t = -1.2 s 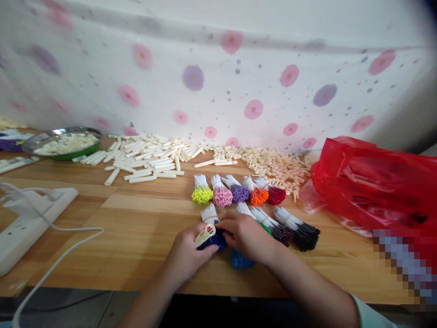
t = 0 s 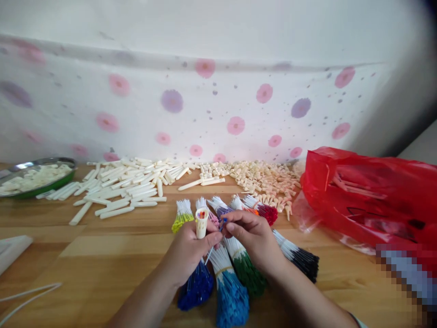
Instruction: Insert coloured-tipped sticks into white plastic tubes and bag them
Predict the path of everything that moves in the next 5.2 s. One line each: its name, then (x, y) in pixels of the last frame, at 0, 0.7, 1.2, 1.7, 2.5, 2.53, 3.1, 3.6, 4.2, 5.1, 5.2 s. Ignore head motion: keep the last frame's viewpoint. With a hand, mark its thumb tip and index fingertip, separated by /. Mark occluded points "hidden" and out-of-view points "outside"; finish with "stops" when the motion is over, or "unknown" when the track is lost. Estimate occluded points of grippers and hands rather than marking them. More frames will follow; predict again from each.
white slotted plastic tube: (201, 224) (211, 244) (215, 248) (216, 247) (220, 234) (220, 234) (220, 232) (219, 231) (221, 238) (222, 274) (223, 278)
dark blue-tipped stick: (215, 241) (252, 259) (237, 247) (235, 245) (224, 234) (224, 234) (223, 232) (222, 234) (219, 241) hidden hidden
left hand: (223, 232)/(219, 243) (223, 240)/(227, 235) (222, 242)/(226, 238) (221, 242)/(227, 239) (216, 236)/(220, 225) (217, 236)/(220, 225) (215, 233)/(219, 222) (212, 232)/(218, 221) (221, 246)/(225, 235) (226, 275)/(225, 279) (228, 280)/(226, 285)
right hand: (226, 225)/(223, 222) (278, 300)/(271, 267) (252, 267)/(245, 256) (248, 259)/(240, 254) (238, 232)/(235, 238) (238, 233)/(235, 238) (235, 230)/(234, 240) (235, 231)/(227, 236) (241, 247)/(229, 241) (242, 294)/(233, 292) (238, 292)/(233, 292)

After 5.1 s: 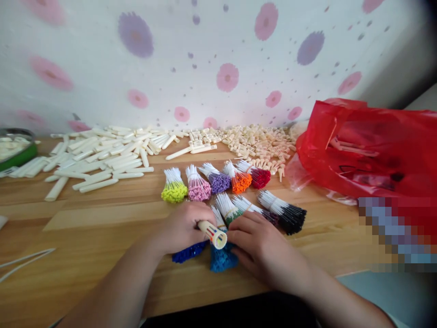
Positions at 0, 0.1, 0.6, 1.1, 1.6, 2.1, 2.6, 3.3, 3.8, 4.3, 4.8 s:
white slotted plastic tube: (212, 233) (214, 237) (217, 231) (214, 234) (215, 233) (205, 217) (200, 213) (203, 215) (207, 201) (206, 196) (206, 196)
light blue-tipped stick: hidden hidden hidden hidden hidden (250, 213) (253, 225) (209, 217) (208, 200) (208, 195) (208, 196)
left hand: (216, 234)/(215, 238) (218, 237)/(217, 241) (218, 236)/(221, 235) (220, 236)/(219, 238) (220, 237)/(220, 236) (217, 229)/(214, 217) (198, 217)/(216, 211) (201, 216)/(214, 217) (205, 207)/(213, 195) (203, 202)/(207, 188) (203, 200)/(205, 187)
right hand: (231, 248)/(223, 247) (227, 246)/(223, 247) (230, 247)/(218, 249) (226, 243)/(219, 242) (227, 237)/(223, 239) (271, 210)/(274, 210) (271, 240)/(285, 245) (217, 226)/(207, 229) (222, 200)/(218, 203) (223, 196)/(218, 202) (219, 195)/(217, 202)

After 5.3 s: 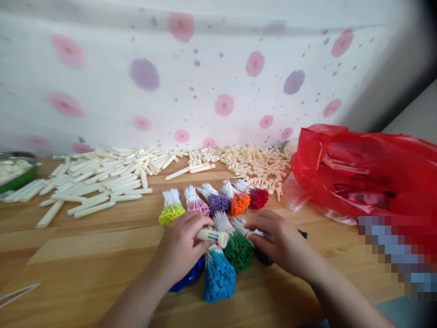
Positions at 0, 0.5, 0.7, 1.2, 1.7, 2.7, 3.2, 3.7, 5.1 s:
white slotted plastic tube: (210, 237) (224, 272) (225, 273) (225, 276) (227, 275) (207, 273) (178, 235) (186, 238) (201, 223)
green-tipped stick: hidden hidden hidden hidden hidden (251, 251) (209, 222) (252, 267) (204, 224)
left hand: (209, 235)/(214, 226) (219, 261)/(238, 259) (217, 262)/(236, 260) (220, 266)/(234, 264) (219, 265)/(235, 262) (222, 249)/(230, 245) (203, 227)/(206, 234) (200, 218)/(201, 226) (199, 232)/(204, 215)
right hand: (251, 233)/(245, 233) (238, 249)/(234, 244) (241, 244)/(241, 247) (242, 250)/(239, 242) (246, 236)/(246, 242) (279, 253)/(279, 265) (214, 221)/(212, 220) (271, 285)/(270, 269) (217, 225)/(214, 231)

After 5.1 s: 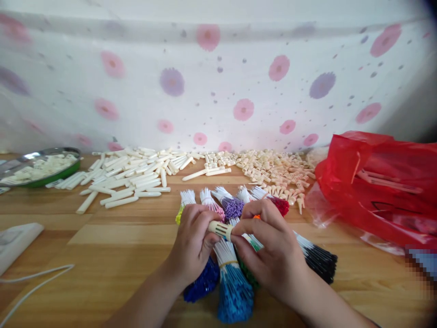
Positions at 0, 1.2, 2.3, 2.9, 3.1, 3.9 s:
white slotted plastic tube: (220, 229) (213, 225) (221, 237) (283, 290) (283, 288) (283, 292)
left hand: (218, 238)/(221, 220) (212, 234)/(214, 216) (232, 239)/(226, 229) (270, 267)/(290, 268) (271, 267)/(288, 269) (267, 274)/(283, 269)
right hand: (237, 233)/(234, 239) (233, 243)/(224, 231) (314, 233)/(306, 233) (293, 265)/(294, 263) (295, 262)/(294, 263) (300, 261)/(298, 263)

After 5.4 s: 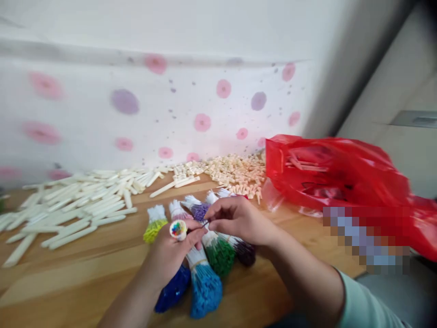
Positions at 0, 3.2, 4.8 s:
white slotted plastic tube: (178, 231) (189, 236) (193, 233)
dark brown-tipped stick: (204, 225) (225, 248) hidden
left hand: (204, 231)/(203, 242) (198, 225)/(197, 223) (204, 230)/(202, 225)
right hand: (208, 232)/(205, 227) (231, 260)/(233, 257) unknown

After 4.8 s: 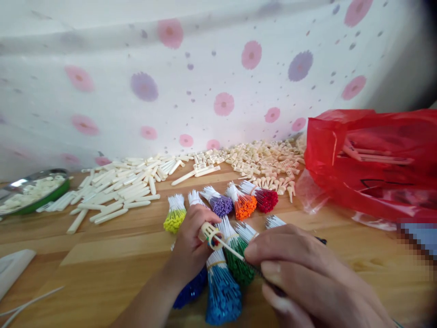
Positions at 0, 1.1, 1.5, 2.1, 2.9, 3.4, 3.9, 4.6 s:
white slotted plastic tube: (210, 233) (212, 230) (213, 228) (209, 222) (207, 224) (223, 266) (342, 305) (338, 303)
dark brown-tipped stick: hidden (215, 231) (216, 228) (213, 221) hidden hidden hidden hidden
left hand: (223, 231)/(221, 225) (212, 242)/(212, 220) (214, 236)/(209, 218) (211, 232)/(203, 213) (207, 233)/(209, 223) (235, 247)/(229, 252) (303, 276)/(327, 254) (301, 278)/(324, 262)

